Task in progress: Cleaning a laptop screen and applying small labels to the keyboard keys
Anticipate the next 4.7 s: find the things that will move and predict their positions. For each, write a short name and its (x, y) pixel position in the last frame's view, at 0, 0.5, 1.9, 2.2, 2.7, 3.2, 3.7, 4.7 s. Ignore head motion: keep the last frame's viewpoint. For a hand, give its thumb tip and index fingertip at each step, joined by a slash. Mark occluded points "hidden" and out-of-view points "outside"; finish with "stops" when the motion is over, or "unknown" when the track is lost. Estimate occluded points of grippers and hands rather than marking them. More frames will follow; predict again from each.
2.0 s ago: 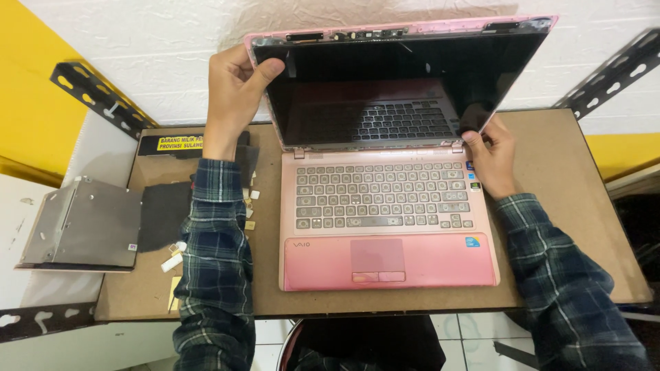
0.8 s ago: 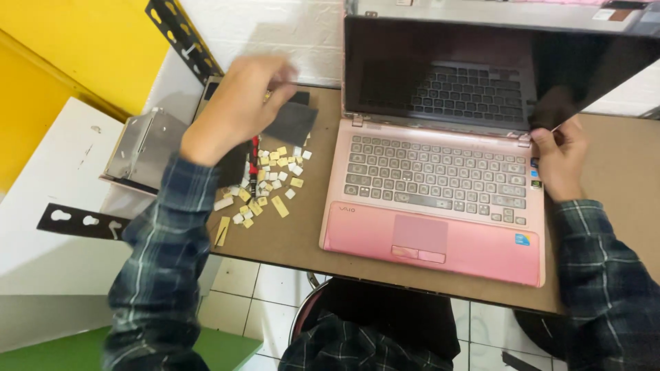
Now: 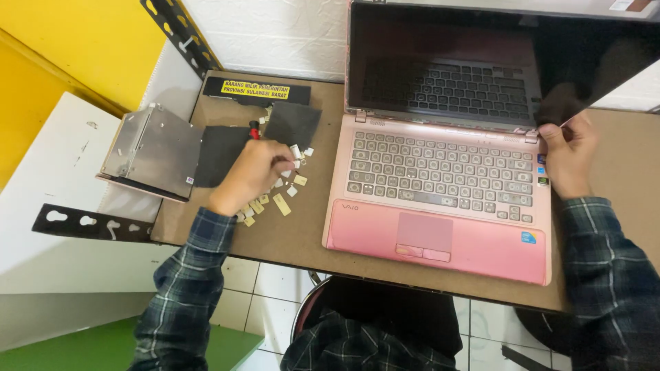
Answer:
yellowed white oblong keycap: (282, 204) (282, 204) (283, 203) (288, 193) (302, 178) (350, 208) (354, 211) (344, 185)
left hand: (293, 164)/(293, 168) (289, 174)/(292, 177) (272, 206)/(285, 190) (282, 200)/(280, 193) (302, 188)/(301, 174) (351, 212)/(348, 213) (349, 212)/(351, 213) (336, 191)/(344, 181)

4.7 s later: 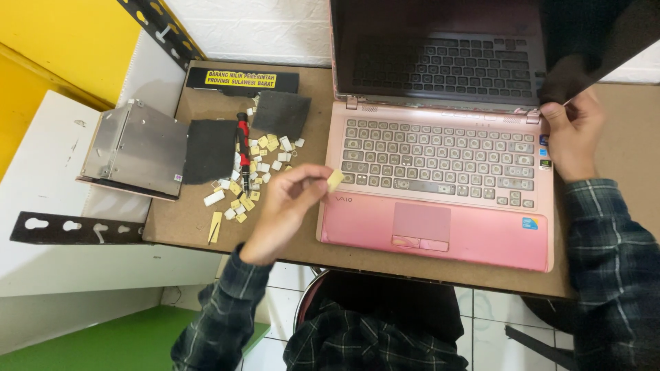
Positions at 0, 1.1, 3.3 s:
pink laptop's black screen panel: (467, 47) (467, 50) (453, 59)
red and black screwdriver: (243, 150) (243, 150) (356, 175)
dark grey square sheet: (280, 114) (280, 114) (425, 180)
yellowed white oblong keycap: (334, 180) (309, 158) (291, 182)
left hand: (326, 186)/(334, 175) (299, 161)/(302, 155) (395, 190)/(393, 165)
right hand: (545, 99)/(551, 107) (545, 101)/(549, 107) (449, 200)/(463, 132)

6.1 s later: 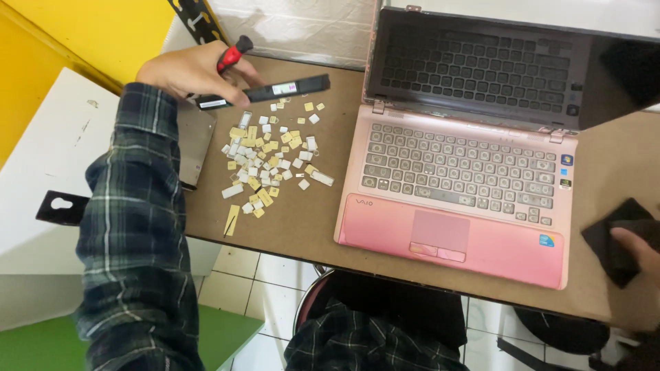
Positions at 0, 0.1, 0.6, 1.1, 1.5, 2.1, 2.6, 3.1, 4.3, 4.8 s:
red and black screwdriver: (232, 57) (250, 61) (531, 275) (354, 159) (271, 132) (478, 202) (557, 204) (545, 203) stops
black laptop battery with yellow label: (266, 92) (294, 105) (507, 254) outside (604, 198) (592, 193) stops
black sheet with torn edge: (637, 233) (631, 237) (649, 242) stops
long yellowed white keycap: (231, 220) (231, 220) (231, 220) (231, 220) (231, 220) (231, 220) (231, 220) (231, 220) (221, 180) (299, 194)
left hand: (248, 108)/(264, 87) (262, 123)/(287, 96) (505, 262)/(532, 245) (366, 168)/(383, 138) (310, 139)/(305, 109) (436, 234)/(457, 165) (238, 142)/(223, 145) (218, 149)/(215, 155) (232, 189)/(221, 191) (298, 193)/(300, 193)
right hand: (600, 245)/(630, 220) (615, 224)/(646, 200) (507, 296)/(515, 246) (638, 238)/outside (579, 220)/(626, 214) (467, 226)/(458, 217) (559, 215)/(558, 208) (549, 214)/(552, 203) stops

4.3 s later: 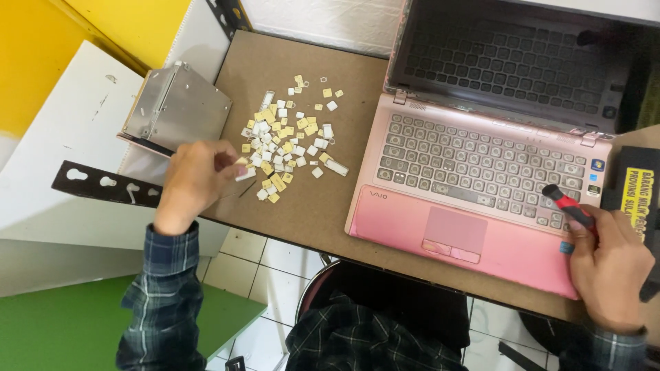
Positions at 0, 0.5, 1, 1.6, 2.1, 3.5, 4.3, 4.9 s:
red and black screwdriver: (572, 209) (573, 207) (574, 208) (616, 265) (563, 204) (543, 126) (553, 145) (541, 139)
long yellowed white keycap: (240, 163) (318, 182) (336, 180) (448, 235) (523, 213) (499, 153) (493, 157) (493, 157)
left hand: (250, 172)/(240, 173) (317, 181)/(319, 181) (317, 180)/(322, 180) (432, 236)/(432, 240) (276, 188)/(289, 165) (487, 149)/(493, 147) (479, 157)/(489, 147) (483, 161)/(491, 145)
right hand: (578, 221)/(584, 208) (580, 221)/(585, 208) (580, 222)/(584, 208) (558, 245)/(543, 235) (522, 224)/(511, 221) (489, 154)/(504, 142) (504, 160)/(509, 157) (502, 160)/(501, 152)

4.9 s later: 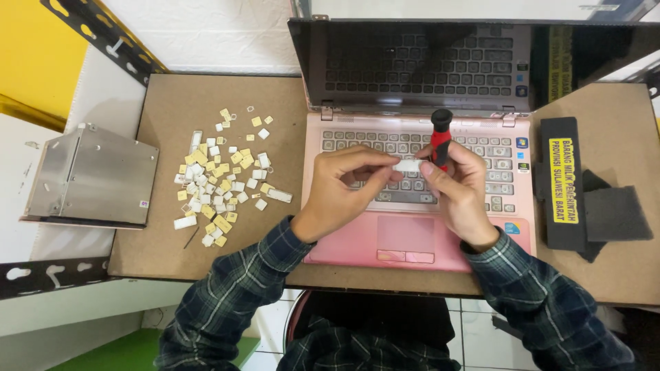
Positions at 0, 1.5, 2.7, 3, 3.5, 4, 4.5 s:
red and black screwdriver: (440, 144) (566, 167) (587, 189) stops
long yellowed white keycap: (408, 165) (396, 159) (399, 160) (399, 165) (394, 167) (398, 167) (393, 171)
left hand: (395, 174)/(398, 157) (381, 161)/(380, 151) (382, 163)/(382, 159) (380, 167)/(381, 157) (375, 168)/(381, 157) (375, 169)/(379, 156) (378, 170)/(381, 161)
right hand: (422, 164)/(420, 155) (566, 186)/(575, 180) (586, 169)/(584, 151) (419, 164)/(399, 157) (414, 163)/(399, 172) (419, 162)/(412, 176) (406, 166)/(400, 177)

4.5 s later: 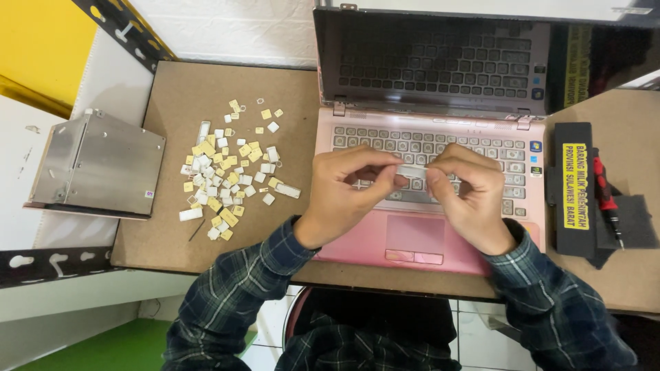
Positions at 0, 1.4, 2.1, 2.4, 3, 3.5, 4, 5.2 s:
long yellowed white keycap: (412, 171) (412, 174) (415, 165) (413, 164) (412, 163) (421, 158) (415, 172) (344, 177)
left hand: (397, 170)/(402, 161) (406, 178)/(411, 175) (393, 165)/(401, 155) (397, 164)/(405, 155) (399, 165)/(397, 147) (407, 178)/(409, 164) (407, 178)/(411, 162) (328, 178)/(336, 169)
right hand: (425, 167)/(418, 177) (413, 177)/(413, 175) (438, 164)/(426, 156) (433, 166)/(431, 165) (430, 165)/(432, 148) (411, 182)/(419, 132) (404, 181)/(403, 151) (358, 184)/(354, 175)

